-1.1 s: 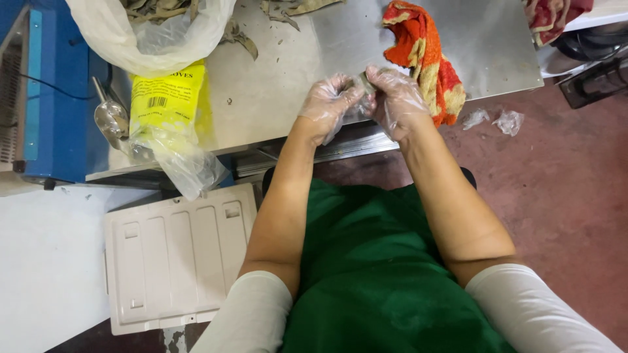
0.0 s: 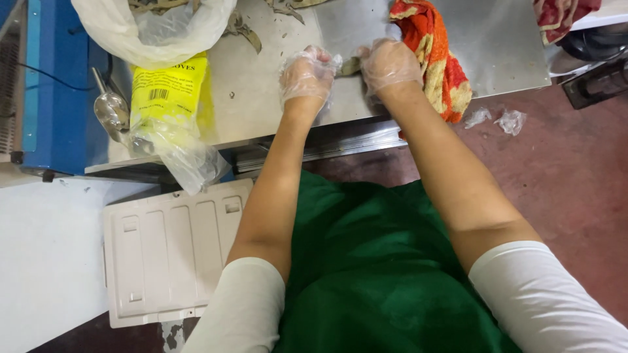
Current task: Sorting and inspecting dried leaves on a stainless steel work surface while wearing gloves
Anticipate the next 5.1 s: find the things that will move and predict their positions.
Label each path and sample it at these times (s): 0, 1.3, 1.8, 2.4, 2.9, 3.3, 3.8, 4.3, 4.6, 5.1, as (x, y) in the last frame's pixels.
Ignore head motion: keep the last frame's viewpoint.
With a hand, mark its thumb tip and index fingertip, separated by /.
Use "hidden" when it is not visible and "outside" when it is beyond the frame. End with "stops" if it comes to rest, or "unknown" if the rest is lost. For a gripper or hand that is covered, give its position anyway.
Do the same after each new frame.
orange and cream patterned cloth: (434, 59) (407, 88) (412, 86) (407, 92) (422, 91) (422, 93) (418, 93) (416, 94) (404, 97) (414, 85)
dried olive-green leaf: (348, 67) hidden hidden hidden (357, 68) (356, 67) (356, 68) (354, 66) (348, 66) (361, 65)
left hand: (331, 69)/(331, 67) (326, 79)/(296, 46) (327, 75)/(301, 47) (333, 90)/(341, 80) (332, 94)/(344, 79) (329, 101)/(349, 74) (332, 97)/(348, 79) (332, 99)/(345, 78) (331, 108)/(346, 76) (356, 73)/(351, 70)
right hand: (364, 58)/(378, 50) (352, 75)/(331, 75) (358, 68)/(342, 74) (372, 67)/(356, 63) (372, 60)/(350, 51) (400, 58)/(380, 56) (380, 57)/(371, 63) (375, 59)/(376, 58) (374, 73)/(360, 62) (425, 56)/(409, 36)

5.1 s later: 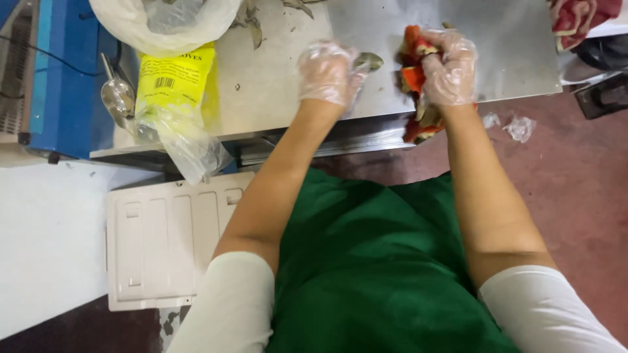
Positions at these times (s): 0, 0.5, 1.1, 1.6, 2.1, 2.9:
orange and cream patterned cloth: (418, 83) (417, 82) (415, 85) (383, 98) (394, 95) hidden
dried olive-green leaf: (366, 62) (361, 56) (356, 50) (349, 55) (344, 59) (344, 51)
left hand: (360, 69)/(355, 66) (371, 70)/(369, 58) (334, 47)/(342, 45) (325, 61)/(330, 59) (329, 57)/(326, 65) (340, 52)/(327, 56)
right hand: (431, 55)/(415, 34) (432, 59)/(418, 36) (429, 59)/(415, 35) (333, 39)/(335, 38) (383, 50)/(361, 71) unknown

